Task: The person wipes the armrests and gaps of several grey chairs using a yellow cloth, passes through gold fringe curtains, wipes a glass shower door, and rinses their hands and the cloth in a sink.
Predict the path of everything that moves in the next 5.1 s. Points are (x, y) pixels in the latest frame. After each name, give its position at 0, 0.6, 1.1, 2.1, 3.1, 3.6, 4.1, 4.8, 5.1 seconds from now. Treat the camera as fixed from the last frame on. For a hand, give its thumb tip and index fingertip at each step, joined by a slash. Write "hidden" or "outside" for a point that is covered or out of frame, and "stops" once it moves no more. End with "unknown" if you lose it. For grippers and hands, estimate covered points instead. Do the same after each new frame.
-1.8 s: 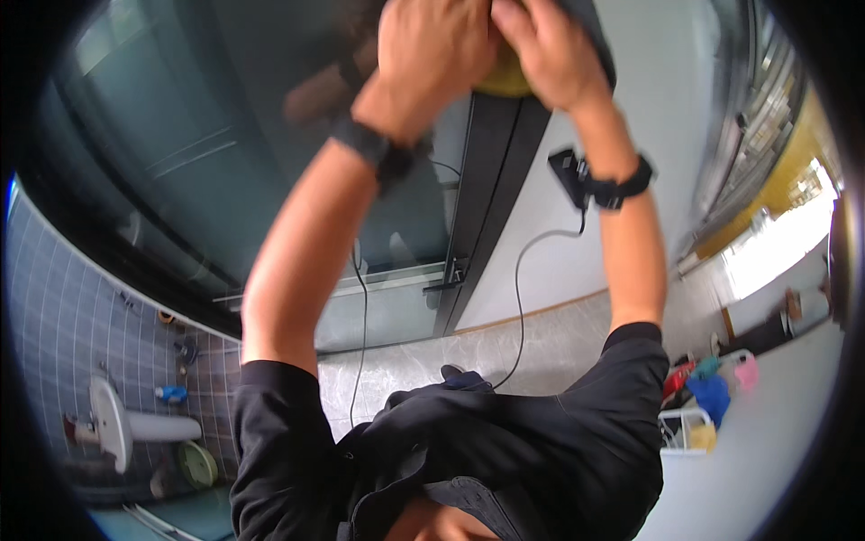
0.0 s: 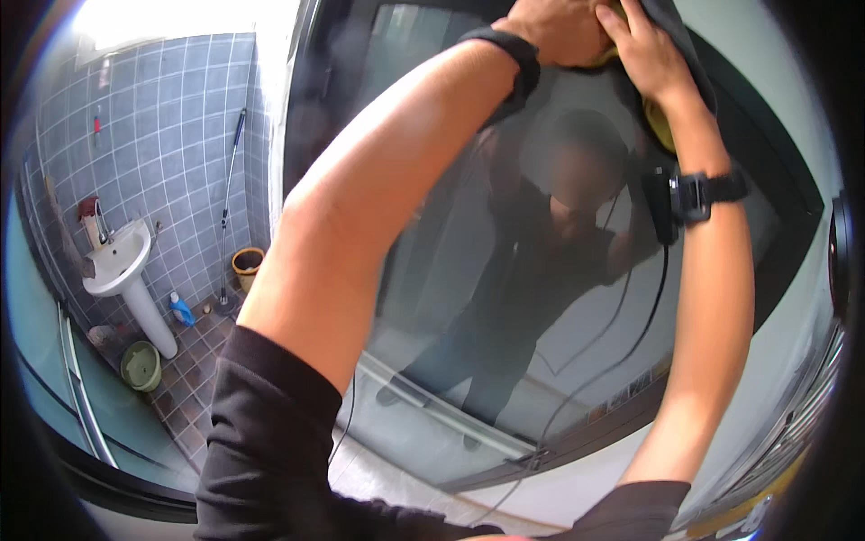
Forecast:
yellow and grey cloth: (655, 74) (471, 200) (375, 272) (735, 305) (373, 307) (495, 406) (479, 449) (514, 362) (487, 352)
left hand: (611, 33)/outside (394, 102)/(393, 76) (374, 292)/(372, 255) (705, 321)/(724, 290) (367, 326)/(361, 298) (440, 400)/(433, 397) (495, 404)/(500, 393) (466, 389)/(486, 348) (437, 369)/(456, 337)
right hand: (601, 9)/outside (372, 104)/(388, 66) (350, 281)/(352, 248) (716, 311)/(733, 290) (344, 324)/(350, 291) (483, 416)/(514, 390) (480, 472)/(462, 464) (510, 378)/(526, 368) (475, 363)/(498, 347)

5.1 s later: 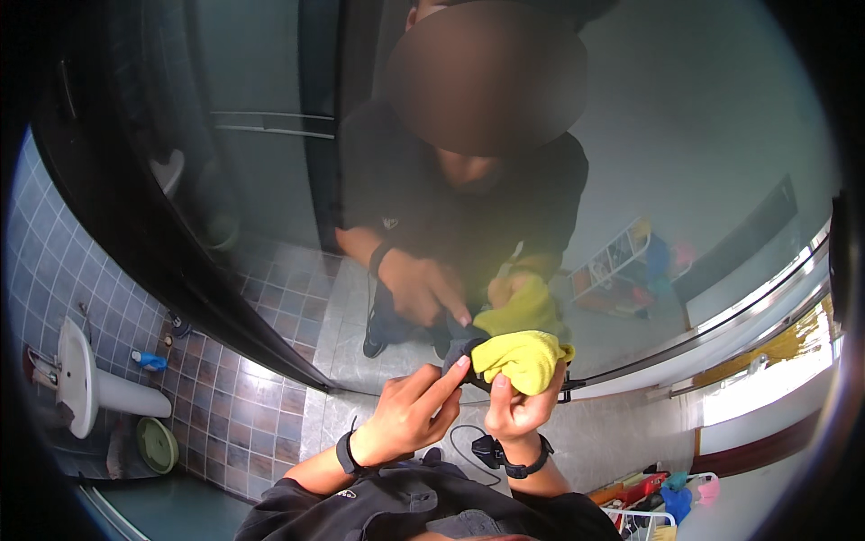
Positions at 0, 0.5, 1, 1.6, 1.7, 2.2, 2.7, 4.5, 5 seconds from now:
yellow and grey cloth: (511, 358) (344, 334) (259, 322) (495, 322) (547, 329) (567, 353) (354, 325) hidden (210, 444)
left hand: (452, 392)/(465, 357) (325, 367)/(312, 337) (281, 375)/(260, 341) (488, 367)/(502, 330) (528, 368)/(547, 335) (539, 381)/(555, 357) (369, 358)/(358, 336) unknown
right hand: (500, 376)/(526, 352) (347, 367)/(331, 348) (274, 355)/(262, 339) (510, 367)/(520, 355) (547, 370)/(556, 360) (552, 377)/(565, 356) (352, 369)/(361, 336) unknown

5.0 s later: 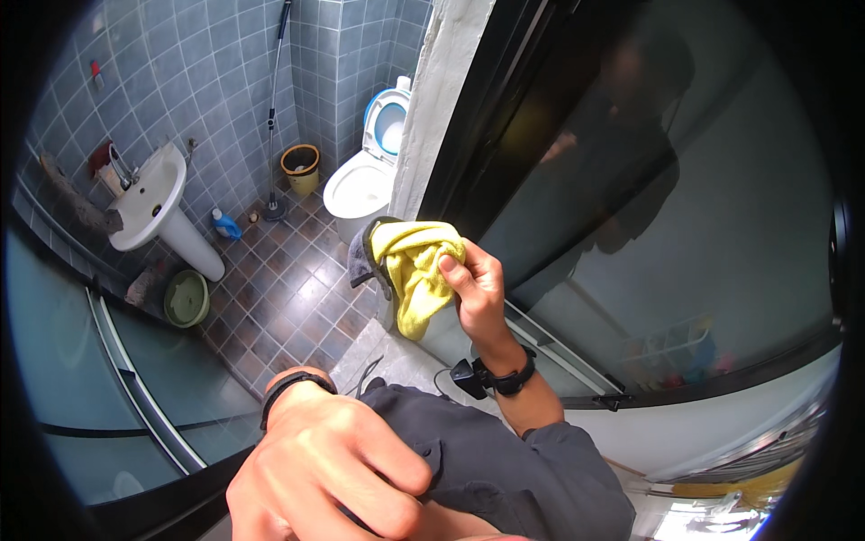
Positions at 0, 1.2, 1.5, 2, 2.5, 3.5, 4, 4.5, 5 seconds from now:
yellow and grey cloth: (409, 268) (623, 76) (554, 89) (620, 55) (477, 220) (631, 355) (653, 400) (661, 374) (552, 244)
left hand: outside (602, 95)/(598, 90) (552, 155)/(554, 129) (610, 118)/(611, 74) (484, 251)/(477, 238) (620, 372)/(632, 345) (634, 409)/(642, 398) (644, 388)/(654, 366) (553, 259)/(546, 234)
right hand: (443, 259)/(427, 253) (633, 54)/(646, 42) (554, 112)/(562, 98) (628, 85)/(632, 64) (481, 242)/(482, 234) (650, 365)/(652, 351) (656, 407)/(667, 404) (653, 375)/(668, 364) (547, 256)/(552, 228)

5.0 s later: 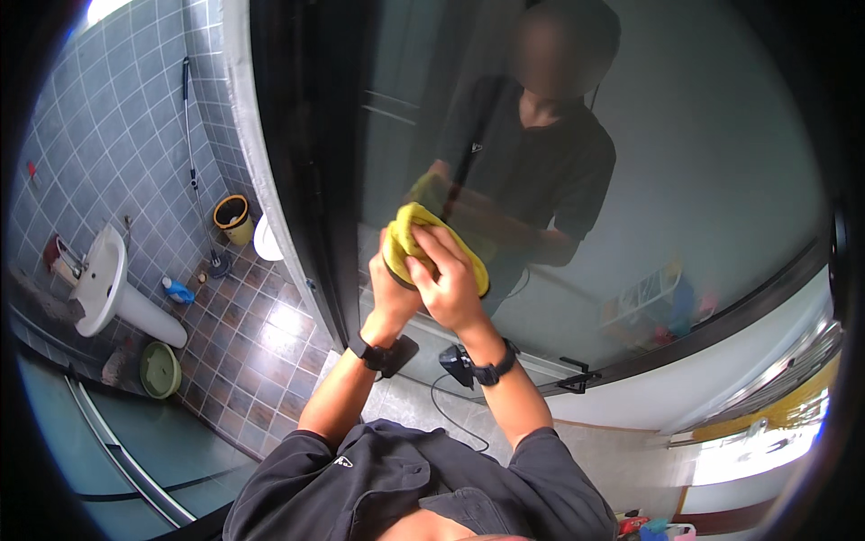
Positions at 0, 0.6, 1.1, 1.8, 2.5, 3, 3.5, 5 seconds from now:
yellow and grey cloth: (426, 243) (368, 266) (363, 272) (306, 370) (179, 363) (101, 412) hidden hidden
left hand: (436, 258)/(421, 234) (373, 269)/(362, 254) (375, 287)/(361, 273) (311, 358)/(315, 362) (178, 378)/(173, 373) (127, 440)/(128, 439) unknown
right hand: (417, 259)/(413, 228) (360, 273)/(346, 253) (356, 279)/(343, 262) (293, 339)/(299, 345) (164, 366)/(168, 372) (79, 393)/(79, 401) unknown

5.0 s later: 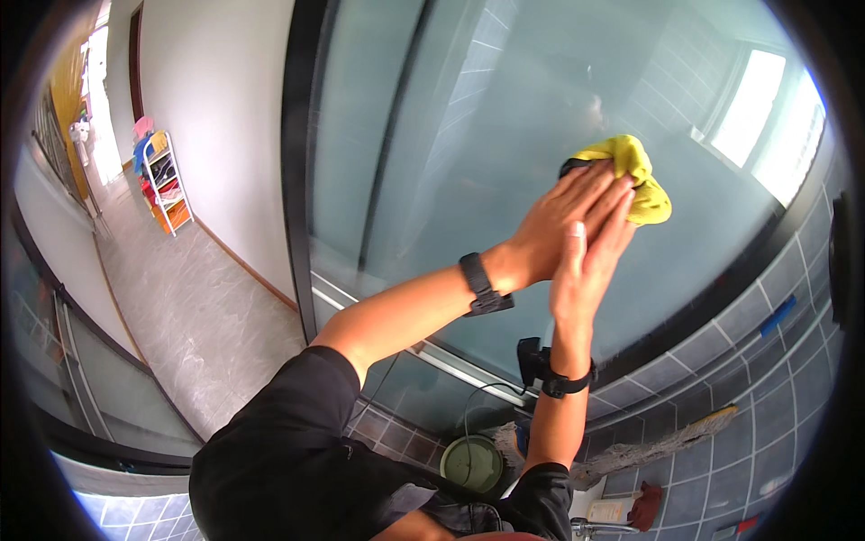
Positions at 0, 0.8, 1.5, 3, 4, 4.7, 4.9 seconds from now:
yellow and grey cloth: (624, 176) outside (738, 211) outside hidden (469, 462) (422, 477)
left hand: (609, 227)/(624, 179) (437, 27)/outside (722, 266)/(746, 222) outside (775, 170)/(792, 141) (468, 452)/(471, 450) (439, 465)/(434, 456)
right hand: (569, 220)/(628, 193) (361, 34)/outside (729, 244)/(748, 223) outside (788, 144)/(804, 143) (479, 460)/(475, 467) (442, 493)/(435, 496)

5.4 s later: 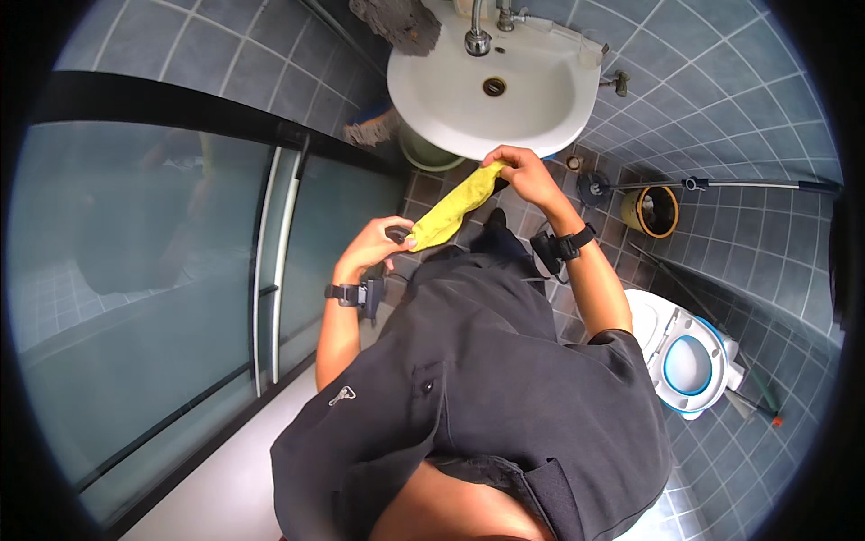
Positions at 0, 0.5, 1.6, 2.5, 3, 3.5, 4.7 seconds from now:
yellow and grey cloth: (453, 210) (468, 147) (485, 90) (488, 95) (484, 94) (478, 95) (495, 95)
left hand: (414, 241)/(413, 230) (435, 166)/(427, 149) (461, 79)/(466, 83) (467, 96)/(471, 92) (477, 87)/(474, 77) (469, 82)/(469, 82) (465, 82)/(465, 78)
right hand: (503, 173)/(486, 164) (541, 129)/(524, 116) (509, 38)/(511, 26) (529, 78)/(523, 71) (498, 92)/(489, 80) (494, 93)/(501, 88) (506, 88)/(514, 89)

